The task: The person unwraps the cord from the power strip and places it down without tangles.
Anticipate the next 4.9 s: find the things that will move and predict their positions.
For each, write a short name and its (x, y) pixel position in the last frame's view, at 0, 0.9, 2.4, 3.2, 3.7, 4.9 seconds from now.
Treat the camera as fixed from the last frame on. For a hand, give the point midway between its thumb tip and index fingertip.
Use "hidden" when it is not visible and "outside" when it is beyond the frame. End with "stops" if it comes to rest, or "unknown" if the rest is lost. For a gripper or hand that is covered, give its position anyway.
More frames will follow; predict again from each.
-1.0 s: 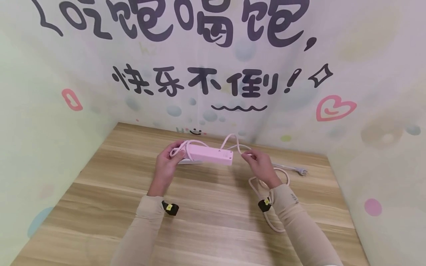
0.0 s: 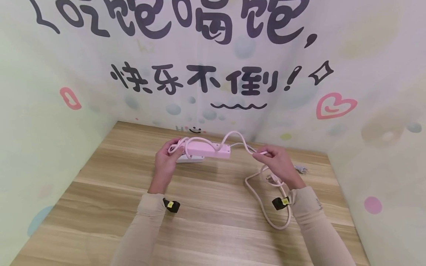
pink power strip: (205, 149) (201, 145) (199, 144) (207, 166) (205, 164) (189, 146)
pink power cord with plug: (261, 154) (261, 172) (256, 165) (264, 151) (272, 140) (259, 176)
left hand: (182, 143) (178, 141) (175, 142) (186, 152) (188, 153) (171, 147)
right hand: (253, 155) (259, 176) (252, 167) (259, 149) (268, 139) (260, 180)

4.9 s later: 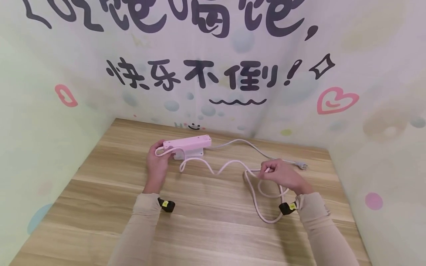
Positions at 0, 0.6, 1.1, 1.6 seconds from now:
pink power strip: (187, 143) (172, 140) (167, 142) (167, 143)
pink power cord with plug: (258, 173) (247, 180) (237, 181) (231, 181)
left hand: (169, 145) (157, 146) (154, 147) (155, 151)
right hand: (259, 177) (246, 184) (234, 185) (228, 184)

